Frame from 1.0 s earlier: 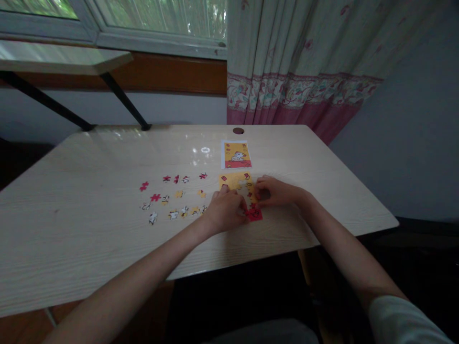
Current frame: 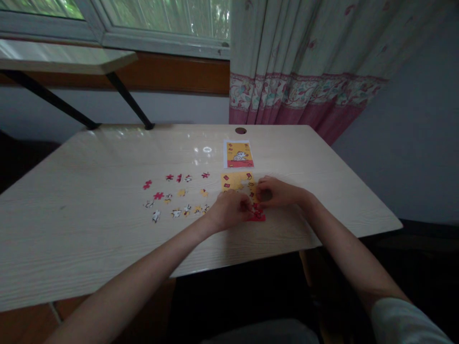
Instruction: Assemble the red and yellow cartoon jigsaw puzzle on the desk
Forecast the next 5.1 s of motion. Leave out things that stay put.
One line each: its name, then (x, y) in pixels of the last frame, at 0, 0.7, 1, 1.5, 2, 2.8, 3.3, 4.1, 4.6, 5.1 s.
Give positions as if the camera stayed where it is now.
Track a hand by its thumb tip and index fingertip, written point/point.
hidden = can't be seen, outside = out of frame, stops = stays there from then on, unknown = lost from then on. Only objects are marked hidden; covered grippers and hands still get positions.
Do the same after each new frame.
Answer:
red jigsaw piece: (253, 207) (251, 203) (250, 204) (248, 205) (244, 203) hidden hidden (215, 221) stops
left hand: (251, 214)/(249, 214) (245, 209)/(250, 204) (244, 209)/(249, 209) (242, 210)/(249, 210) (241, 206)/(245, 206) (218, 220)/(224, 218) (223, 233)/(233, 222) (255, 240)/(255, 223) (243, 232)/(241, 224) (242, 231)/(242, 222)
right hand: (258, 208)/(261, 202) (259, 207)/(257, 205) (256, 212)/(260, 210) (254, 213)/(260, 207) (252, 214)/(255, 203) (262, 216)/(261, 210) (263, 217)/(259, 212) (264, 217)/(259, 217) (261, 215)/(257, 214) (261, 213)/(258, 210)

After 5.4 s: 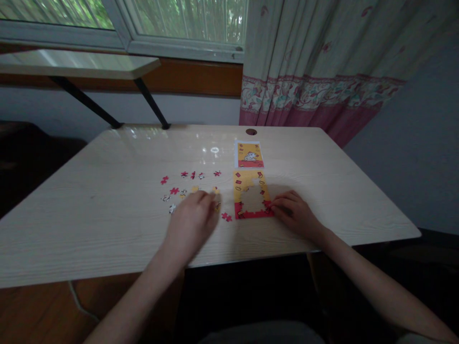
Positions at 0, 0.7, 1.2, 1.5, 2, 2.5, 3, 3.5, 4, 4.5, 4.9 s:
red jigsaw piece: (164, 180) (164, 179) (163, 178) (163, 179) (164, 180) (232, 197) (262, 204) (262, 205) (241, 194) (185, 182) (163, 181)
left hand: (212, 206)/(214, 201) (168, 179)/(156, 184) (163, 183)/(158, 184) (162, 183)/(157, 185) (163, 182)/(156, 183) (229, 196)/(227, 196) (259, 205)/(258, 205) (258, 206)/(257, 208) (238, 193)/(239, 194) (188, 176)/(187, 178) (162, 177)/(160, 175)

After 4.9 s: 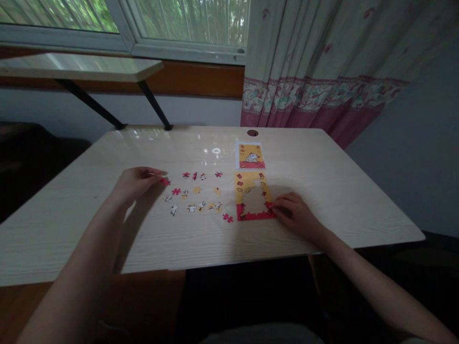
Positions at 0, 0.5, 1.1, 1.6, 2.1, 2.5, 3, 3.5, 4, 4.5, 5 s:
red jigsaw piece: (176, 191) (176, 191) (176, 191) (258, 205) (265, 205) (266, 206) (265, 206) (263, 205) (262, 202) (161, 185) (155, 193)
left hand: (164, 178)/(162, 176) (174, 193)/(175, 190) (173, 191)/(171, 191) (256, 207)/(258, 206) (262, 208)/(263, 208) (262, 207)/(263, 208) (262, 208)/(263, 208) (261, 207)/(261, 208) (261, 209)/(264, 210) (159, 188)/(154, 187) (156, 190)/(150, 191)

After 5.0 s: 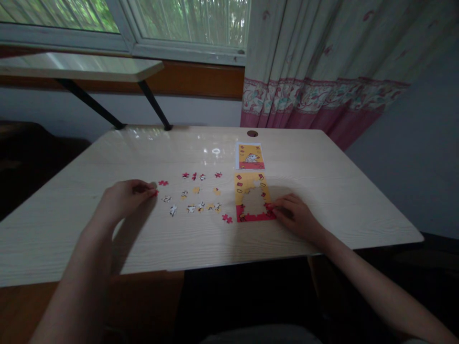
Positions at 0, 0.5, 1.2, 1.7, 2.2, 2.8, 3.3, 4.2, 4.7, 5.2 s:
red jigsaw piece: (227, 219) (227, 219) (227, 219) (227, 219) (227, 219) (226, 224) (228, 223) (260, 195) (258, 205) (262, 209)
left hand: (155, 190)/(149, 192) (216, 192)/(212, 199) (170, 178)/(174, 177) (200, 195)/(204, 194) (225, 219)/(226, 221) (220, 222)/(224, 225) (226, 223)/(227, 229) (257, 201)/(260, 192) (257, 208)/(258, 208) (257, 213)/(259, 212)
right hand: (274, 210)/(270, 209) (275, 209)/(271, 208) (275, 210)/(270, 209) (275, 210)/(270, 209) (275, 209)/(271, 208) (275, 209)/(272, 207) (276, 208)/(272, 207) (267, 196)/(266, 198) (272, 202)/(270, 202) (275, 212)/(269, 211)

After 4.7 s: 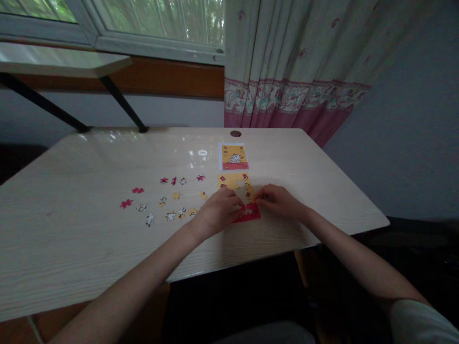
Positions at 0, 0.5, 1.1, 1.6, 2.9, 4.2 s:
left hand: (242, 209)/(243, 209) (243, 215)/(245, 213) (240, 219)/(242, 217) (237, 221)/(243, 219) (238, 224)/(239, 224) (225, 230)/(231, 225)
right hand: (257, 201)/(255, 202) (260, 212)/(254, 211) (260, 215)/(251, 214) (259, 217)/(252, 215) (260, 219)/(253, 217) (262, 218)/(256, 219)

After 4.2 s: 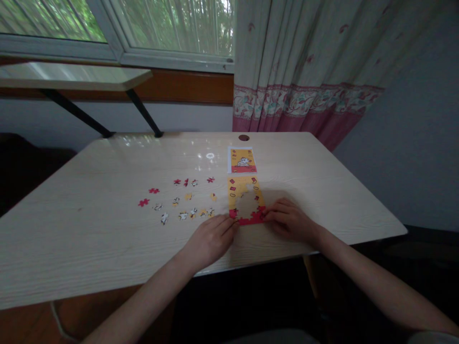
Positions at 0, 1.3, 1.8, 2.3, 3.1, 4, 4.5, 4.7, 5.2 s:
red and white jigsaw piece: (186, 183) (186, 183) (186, 183) (188, 181) (192, 178) (209, 189) stops
left hand: (234, 230)/(239, 226) (157, 201)/(160, 199) (157, 190)/(157, 192) unknown
right hand: (271, 221)/(264, 222) (271, 216)/(264, 217) (271, 215)/(265, 216) (271, 215)/(265, 216) (270, 214)/(265, 215) (274, 208)/(267, 209) stops

